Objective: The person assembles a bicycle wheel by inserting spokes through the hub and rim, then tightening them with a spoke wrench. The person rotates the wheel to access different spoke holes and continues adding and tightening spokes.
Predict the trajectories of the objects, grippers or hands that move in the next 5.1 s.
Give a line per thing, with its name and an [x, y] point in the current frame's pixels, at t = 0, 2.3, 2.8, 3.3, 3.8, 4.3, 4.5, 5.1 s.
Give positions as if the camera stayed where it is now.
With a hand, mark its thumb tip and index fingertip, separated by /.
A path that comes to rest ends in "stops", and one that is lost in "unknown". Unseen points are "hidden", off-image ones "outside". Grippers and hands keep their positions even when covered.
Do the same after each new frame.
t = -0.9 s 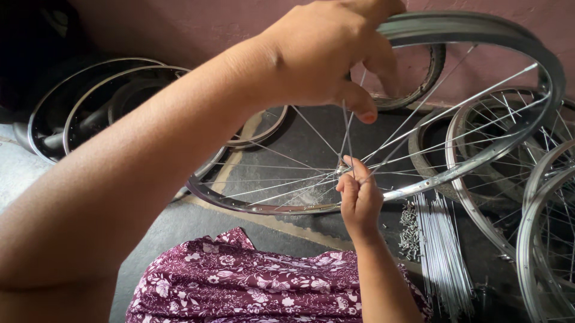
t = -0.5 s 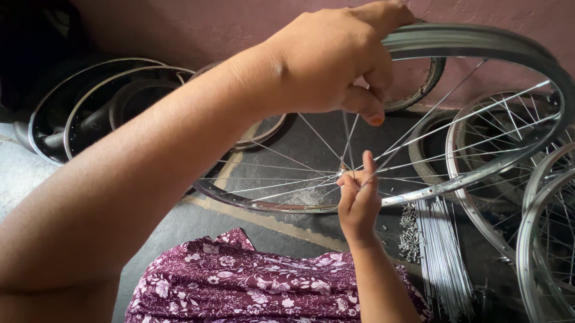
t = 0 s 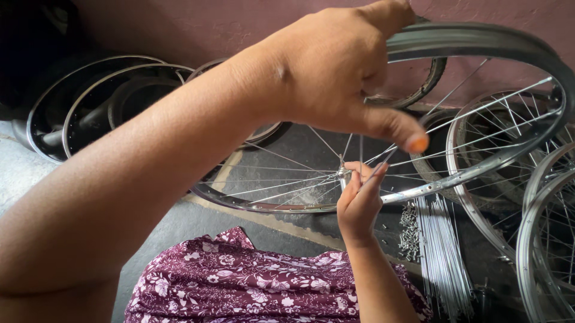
partly laced silver bicycle wheel: [368, 135] [352, 123] [344, 120] [355, 117] [351, 116] [363, 120] [364, 124] [367, 127]
thin steel spoke: [381, 164] [355, 115] [334, 106] [349, 117] [356, 131] [363, 145] [374, 131] [368, 131]
right hand: [356, 177]/[388, 160] [388, 166]/[361, 162] [355, 173]/[344, 162] [336, 182]/[334, 178] [349, 168]/[346, 149] [353, 167]/[359, 144] [354, 169]/[366, 144] [351, 169]/[360, 146]

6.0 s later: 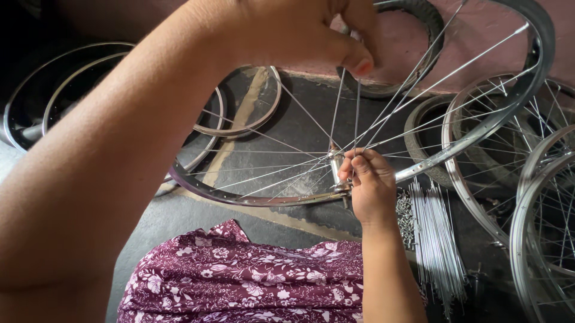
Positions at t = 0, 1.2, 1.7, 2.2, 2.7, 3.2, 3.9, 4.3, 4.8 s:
partly laced silver bicycle wheel: [355, 108] [356, 108] [355, 109] [355, 111] [348, 115] [347, 120] [346, 120] [351, 115] [352, 108]
thin steel spoke: [358, 112] [413, 82] [410, 81] [399, 72] [384, 80] [368, 82] [371, 76] [390, 70] [401, 70]
right hand: [357, 156]/[349, 155] [359, 158]/[359, 152] [357, 155]/[358, 150] [352, 154]/[347, 153] [345, 151]/[341, 150] [336, 154]/[333, 151] [334, 155]/[333, 151] [342, 156]/[342, 153] [350, 157]/[350, 153]

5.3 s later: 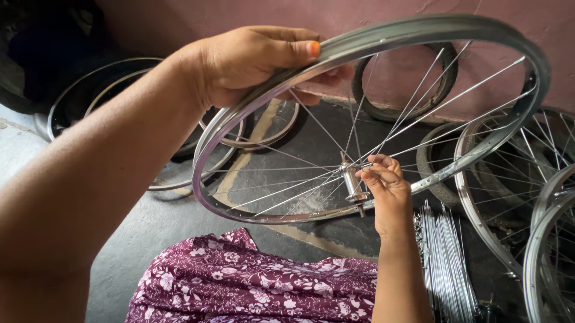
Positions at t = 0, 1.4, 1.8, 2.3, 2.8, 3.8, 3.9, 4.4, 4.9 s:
partly laced silver bicycle wheel: [367, 130] [312, 152] [313, 153] [311, 150] [314, 153] [251, 165] [245, 164] [236, 151] [254, 151]
left hand: [318, 40]/[344, 64] [254, 105]/[288, 117] [252, 121]/[273, 128] [243, 119]/[280, 123] [255, 129]/[296, 132] [147, 245]/[200, 238] [159, 257]/[210, 246] [162, 206]/[205, 188] [207, 192]/[239, 175]
right hand: [362, 175]/[360, 171] [350, 181]/[346, 172] [351, 180]/[347, 171] [345, 180]/[341, 171] [342, 180]/[339, 171] [391, 229]/[394, 223] [390, 241]/[402, 237] [387, 236]/[399, 230] [390, 221]/[391, 217]

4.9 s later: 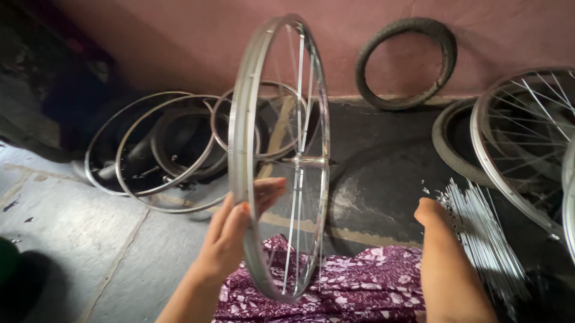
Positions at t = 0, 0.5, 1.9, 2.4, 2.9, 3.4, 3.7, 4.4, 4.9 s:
partly laced silver bicycle wheel: [280, 159] [315, 157] [333, 160] [342, 159] [346, 157] [343, 156] [343, 154] [339, 156] [339, 156]
small metal spoke nipple: hidden hidden hidden hidden [401, 239] [385, 217] [383, 217] [378, 219] [379, 220]
left hand: [245, 203]/[270, 183] [326, 195]/[340, 177] [374, 230]/[379, 227] [372, 229]/[375, 227] [376, 225]/[383, 223] [382, 220]/[390, 217] [382, 218]/[390, 216] [376, 220]/[385, 217] [377, 223]/[385, 220]
right hand: [418, 206]/[418, 203] [377, 265]/[375, 265] [363, 311]/[360, 302] [387, 320]/[383, 316] [413, 244]/[412, 229] [393, 228]/[388, 215] [388, 227]/[388, 218] [379, 228]/[379, 219] [382, 238]/[377, 226]

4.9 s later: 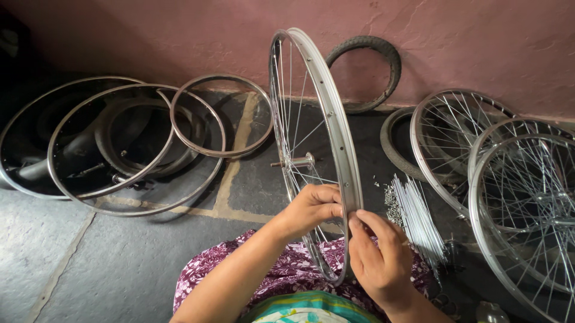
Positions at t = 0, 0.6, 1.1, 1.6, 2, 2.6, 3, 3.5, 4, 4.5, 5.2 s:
partly laced silver bicycle wheel: [314, 157] [307, 158] [307, 158] [306, 159] [305, 159] [302, 159] [302, 159] [304, 159] [299, 156] [256, 153] [271, 158]
left hand: [346, 215]/[351, 212] [341, 217]/[346, 218] [339, 215]/[344, 220] [329, 218]/[338, 215] [330, 215]/[340, 215] [333, 218]/[337, 219] [334, 221]/[338, 218] [331, 221]/[341, 212] [322, 219]/[331, 218] [249, 239]/[232, 193] [224, 269]/[192, 237]
right hand: [354, 227]/[353, 218] [355, 252]/[384, 234] [348, 260]/[371, 245] [347, 259]/[366, 241] [347, 260]/[363, 240] [345, 260]/[357, 240] [343, 260]/[356, 240] [343, 260]/[358, 237] [335, 257]/[330, 233] [252, 303]/[249, 275] [398, 219]/[400, 208]

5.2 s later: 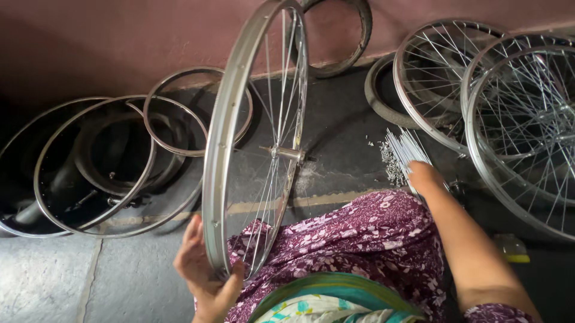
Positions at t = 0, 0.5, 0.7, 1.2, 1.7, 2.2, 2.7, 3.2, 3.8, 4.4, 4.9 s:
partly laced silver bicycle wheel: [256, 144] [255, 146] [232, 144] [217, 144] [227, 144] [241, 137] [219, 137] [204, 144] [196, 146] [214, 143] [235, 156]
thin steel spoke: hidden hidden hidden hidden [404, 176] [380, 146] [335, 138] [329, 144] [326, 145] [298, 149] [282, 145]
left hand: [238, 264]/[196, 242] [217, 270]/[201, 222] [201, 271]/[179, 222] [194, 279]/[161, 226] [198, 268]/[171, 214] [178, 237]/[156, 196] [155, 251]/[119, 202] [131, 258]/[83, 211] [141, 262]/[87, 219] [177, 269]/[131, 226] [176, 232]/[182, 229]
right hand: [403, 171]/[404, 159] [405, 180]/[404, 176] [404, 192]/[413, 190] [398, 201]/[403, 203] [428, 184]/[432, 183] [382, 155]/[376, 148] [378, 138]/[360, 138] [366, 137]/[354, 140] [352, 140]/[341, 141] [316, 147]/[308, 147] [288, 147]/[283, 137]

